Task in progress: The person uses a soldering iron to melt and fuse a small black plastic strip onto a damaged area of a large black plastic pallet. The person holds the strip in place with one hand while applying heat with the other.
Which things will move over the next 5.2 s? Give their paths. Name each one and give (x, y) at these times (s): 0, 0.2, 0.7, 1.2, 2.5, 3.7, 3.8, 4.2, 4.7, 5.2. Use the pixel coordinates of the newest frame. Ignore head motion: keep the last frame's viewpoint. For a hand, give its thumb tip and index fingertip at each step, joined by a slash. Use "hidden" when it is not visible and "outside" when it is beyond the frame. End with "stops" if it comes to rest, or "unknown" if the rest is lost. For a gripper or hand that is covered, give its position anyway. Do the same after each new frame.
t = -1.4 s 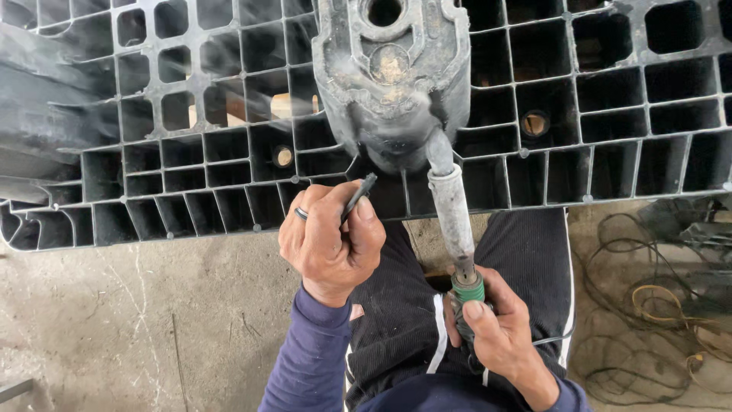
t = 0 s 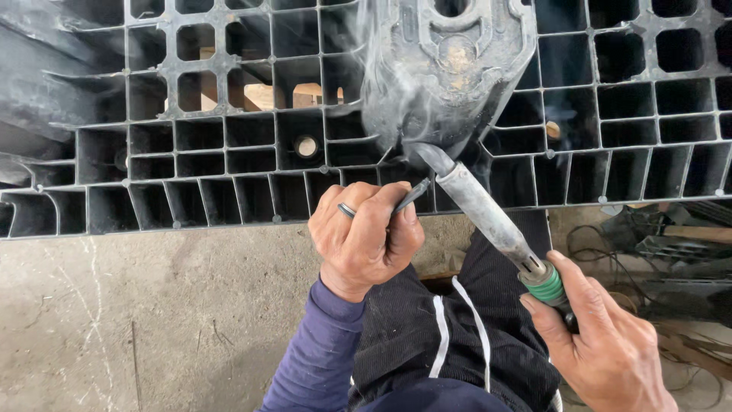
soldering iron with green-collared handle: (509, 241) (510, 238) (497, 243) (479, 253) (513, 236) (525, 229) (529, 228) (565, 208) (507, 247) (481, 248)
small black plastic strip: (412, 196) (412, 195) (408, 188) (403, 196) (392, 190) (396, 194) (404, 195) (404, 193) (410, 198) (413, 200)
left hand: (404, 193)/(399, 185) (405, 194)/(399, 186) (397, 190)/(393, 182) (397, 195)/(391, 181) (390, 189)/(383, 179) (393, 192)/(385, 179) (398, 192)/(391, 178) (397, 189)/(392, 177) (405, 193)/(399, 184) (414, 194)/(405, 187)
right hand: (531, 299)/(562, 249) (521, 300)/(558, 253) (493, 311)/(530, 262) (478, 318)/(514, 270) (519, 299)/(548, 250) (553, 289)/(577, 236) (556, 286)/(580, 234) (601, 262)/(623, 210) (522, 295)/(532, 255) (503, 307)/(479, 271)

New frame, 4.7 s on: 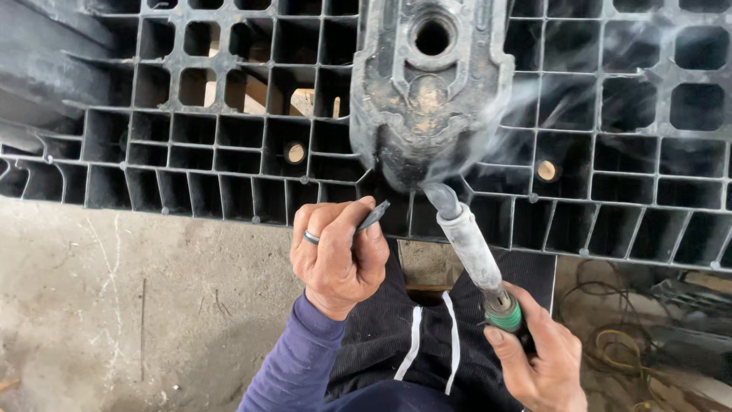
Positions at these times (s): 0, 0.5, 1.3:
soldering iron with green-collared handle: (485, 274) (458, 271) (480, 278)
small black plastic strip: (373, 216) (377, 219) (394, 204)
left hand: (369, 211)/(364, 202) (378, 213)/(370, 205) (392, 204)/(387, 194)
right hand: (491, 325)/(509, 286) (468, 335)/(454, 293) (458, 341)/(484, 304)

